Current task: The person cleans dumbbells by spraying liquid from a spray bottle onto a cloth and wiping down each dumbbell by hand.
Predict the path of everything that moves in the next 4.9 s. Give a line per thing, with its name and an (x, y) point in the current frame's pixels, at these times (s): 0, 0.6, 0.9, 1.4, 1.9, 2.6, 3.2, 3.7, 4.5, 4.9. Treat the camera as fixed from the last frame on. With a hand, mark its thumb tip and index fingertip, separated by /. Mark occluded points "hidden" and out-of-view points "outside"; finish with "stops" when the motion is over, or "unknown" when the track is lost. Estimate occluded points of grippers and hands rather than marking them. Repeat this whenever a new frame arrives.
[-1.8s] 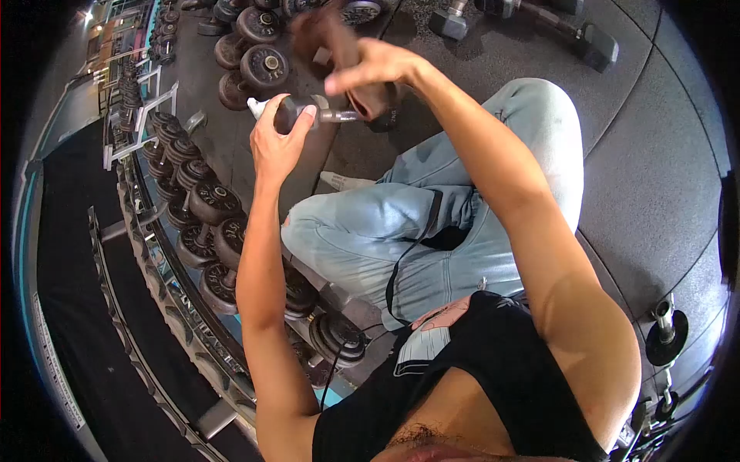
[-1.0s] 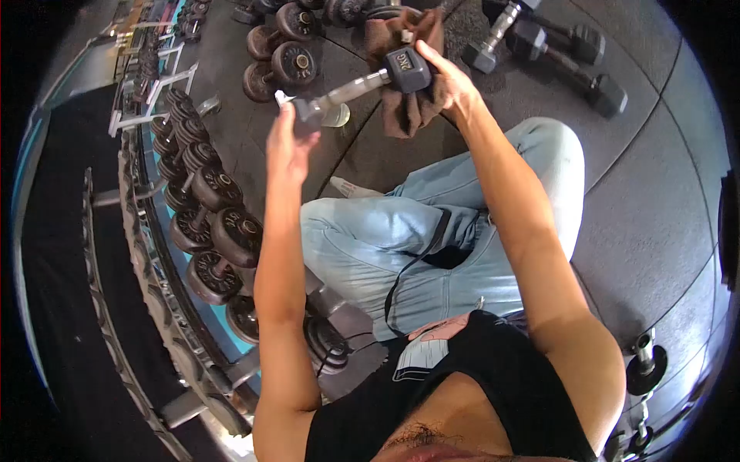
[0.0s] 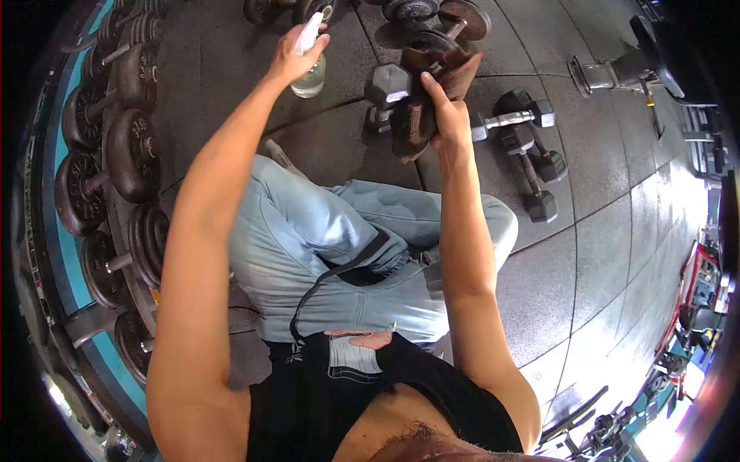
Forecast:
brown cleaning cloth: (425, 98) (471, 92) (440, 76) (371, 56) (405, 63) (400, 78) (368, 78) (386, 76) (401, 58) (506, 119)
clear spray bottle with white nozzle: (308, 67) (317, 133) (308, 124) (303, 79) (296, 84) stops
small black hex dumbbell with chrome handle: (384, 102) (384, 102) (384, 102) (384, 101) (400, 97) (391, 93) (383, 100) (383, 94) stops
left hand: (325, 38)/(320, 29) (361, 114)/(356, 98) (340, 94)/(335, 81) (313, 57)/(289, 40) (378, 118)/(371, 93) (400, 105)/(390, 95) (393, 105)/(386, 91) (385, 101)/(385, 96) (397, 107)/(386, 89) (400, 103)/(391, 102)
right hand: (424, 79)/(423, 78) (472, 73)/(471, 68) (408, 58)/(433, 55) (355, 66)/(380, 42) (386, 45)/(427, 44) (406, 57)/(386, 55) (362, 76)/(368, 71) (374, 72)/(389, 52) (410, 39)/(394, 43) (535, 119)/(516, 109)

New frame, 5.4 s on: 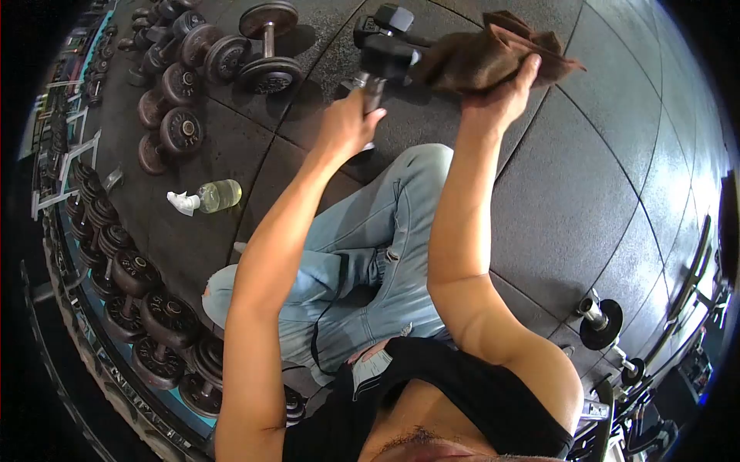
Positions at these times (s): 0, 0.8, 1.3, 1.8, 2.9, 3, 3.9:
brown cleaning cloth: (491, 58) (475, 56) (420, 55) (420, 46) (398, 51) (393, 51) (370, 78)
clear spray bottle with white nozzle: (212, 198) (212, 198) (212, 198) (212, 198) (212, 198) (212, 198) (179, 190)
small black hex dumbbell with chrome handle: (372, 92) (390, 105) stops
round plate dumbbell: (269, 44) (269, 44) (267, 42) (272, 48) (255, 118) (247, 119) (249, 132)
left hand: (381, 112)/(363, 100) (375, 103)/(365, 108) (275, 33)/(261, 37) (285, 35)/(275, 46) (270, 122)/(254, 113) (266, 158)/(253, 155) (168, 178)/(161, 173)
right hand: (540, 64)/(522, 41) (518, 54)/(498, 40) (460, 37)/(441, 35) (445, 30)/(436, 31) (432, 33)/(414, 26) (439, 36)/(408, 21) (367, 65)/(397, 26)

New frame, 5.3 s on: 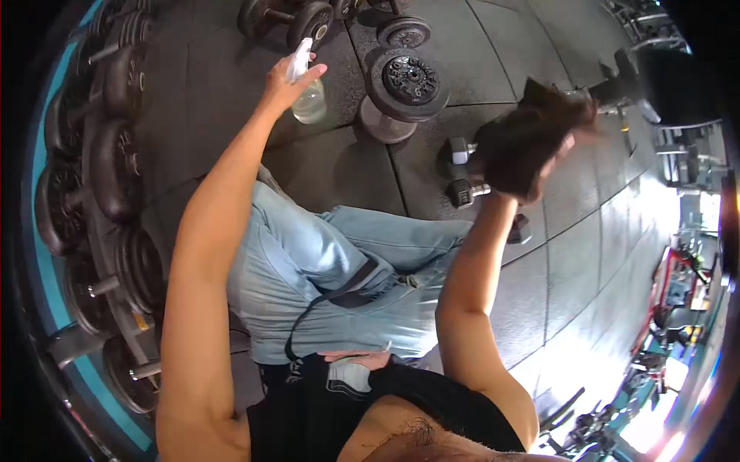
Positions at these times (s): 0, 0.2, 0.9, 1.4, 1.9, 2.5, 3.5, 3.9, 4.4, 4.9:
brown cleaning cloth: (532, 139) (406, 87) (396, 81) (393, 80) (482, 52) (396, 88) (439, 95) (434, 70) (416, 77) (417, 91)
clear spray bottle with white nozzle: (306, 92) (299, 89) (334, 108) (337, 94) (279, 68) (285, 78) stops
left hand: (322, 74)/(309, 59) (317, 84)/(294, 74) (327, 136)/(297, 86) (345, 116)/(320, 87) (307, 77)/(272, 72) (336, 60)/(321, 75) outside (346, 92)/(340, 76) (412, 74)/(425, 53) (412, 68)/(407, 46)
right hand: (526, 106)/(534, 93) (385, 68)/(411, 42) (378, 77)/(394, 47) (376, 78)/(383, 52) (500, 40)/(477, 29) (442, 78)/(463, 84) (540, 33)/(529, 22) (495, 100)/(492, 85) (419, 79)/(443, 67) (416, 51)/(412, 44)

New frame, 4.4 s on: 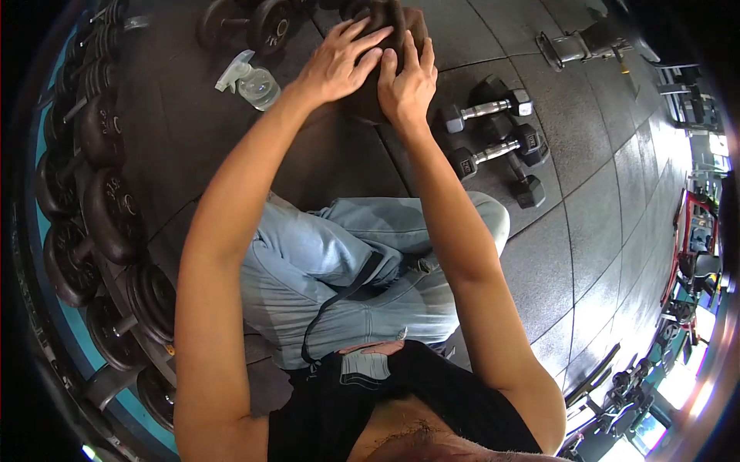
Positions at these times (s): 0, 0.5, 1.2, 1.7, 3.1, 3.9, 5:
brown cleaning cloth: (382, 52) (387, 66) (359, 56) (365, 65) (348, 97) (403, 112) (397, 109)
left hand: (376, 50)/(385, 24) (375, 43)/(364, 22) (352, 30)/(342, 20) (389, 21)/(374, 31) (349, 110)/(326, 85) (379, 55)/(383, 52) (346, 77)/(352, 68)
right hand: (385, 52)/(409, 34) (376, 24)/(371, 17) (367, 27)/(358, 20) (401, 44)/(424, 36) (363, 77)/(368, 58) (382, 73)/(388, 65) (404, 86)/(409, 75)

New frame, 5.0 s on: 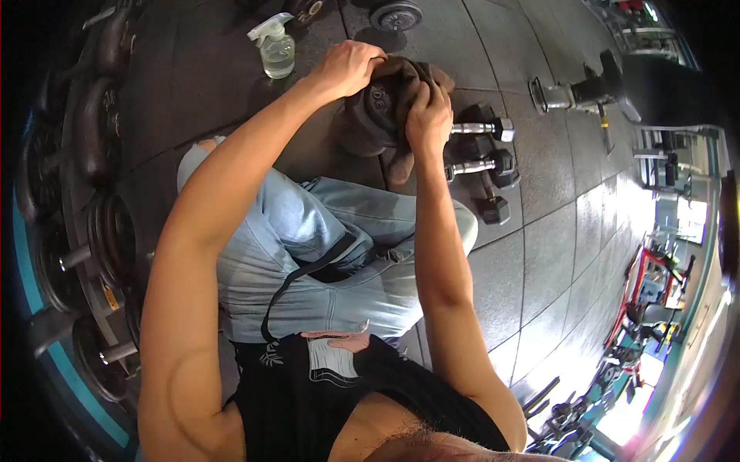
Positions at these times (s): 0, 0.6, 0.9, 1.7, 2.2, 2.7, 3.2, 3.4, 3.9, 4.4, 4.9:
brown cleaning cloth: (407, 102) (406, 123) (406, 112) (406, 115) (439, 158) (410, 154) (398, 150) (403, 150) (400, 146) (435, 134) (430, 137)
round plate dumbbell: (375, 113) (375, 113) (375, 113) (375, 113) (375, 113) (384, 101) (359, 99) (363, 99) (359, 85) (369, 85) (369, 85)
left hand: (373, 62)/(379, 57) (382, 117)/(383, 82) (423, 81)/(423, 68) (389, 98)/(375, 71) (453, 157)/(467, 127) (383, 125)/(420, 77) (364, 73)/(396, 38) (363, 72)/(394, 39) (348, 56)/(357, 34) (280, 61)/(250, 66) (264, 20)/(240, 26)
right hand: (421, 83)/(425, 77) (372, 156)/(393, 129) (418, 106)/(430, 93) (394, 133)/(420, 118) (458, 165)/(443, 146) (404, 128)/(394, 138) (371, 125)/(371, 139) (376, 133)/(379, 144) (384, 125)/(388, 130) (452, 118)/(447, 123) (445, 117)/(440, 118)

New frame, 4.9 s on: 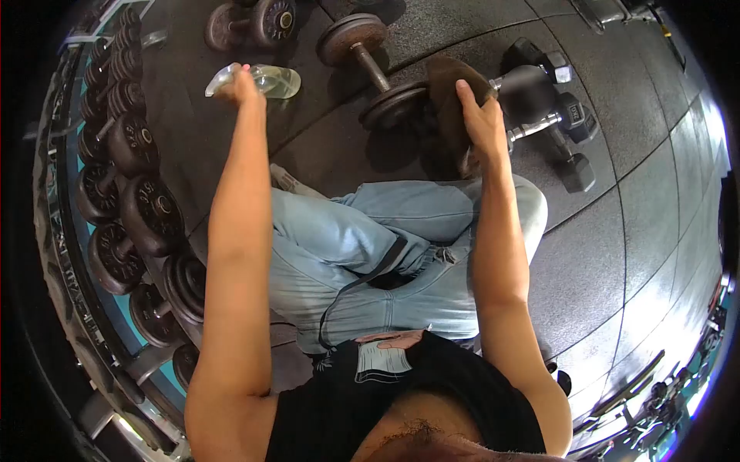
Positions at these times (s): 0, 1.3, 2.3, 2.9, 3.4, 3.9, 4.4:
brown cleaning cloth: (457, 110) (400, 53) (406, 46) (467, 92) (449, 72) (433, 106) (449, 35)
clear spray bottle with white nozzle: (261, 81) (311, 117) (256, 100) (266, 89) (271, 94) stops
round plate dumbbell: (371, 69) (371, 69) (371, 69) (371, 69) (371, 69) (371, 108) (362, 56)
left hand: (238, 63)/(224, 77) (338, 69)/(337, 71) (268, 53)/(253, 53) (272, 66)/(258, 54) (373, 112)/(366, 106) (358, 112)/(341, 111) (274, 81)/(255, 87)
right hand: (462, 82)/(463, 81) (365, 34)/(384, 42) (422, 28)/(426, 35) (460, 72)/(456, 72) (427, 69)/(422, 69) (396, 78)/(409, 83) (382, 11)/(415, 18)

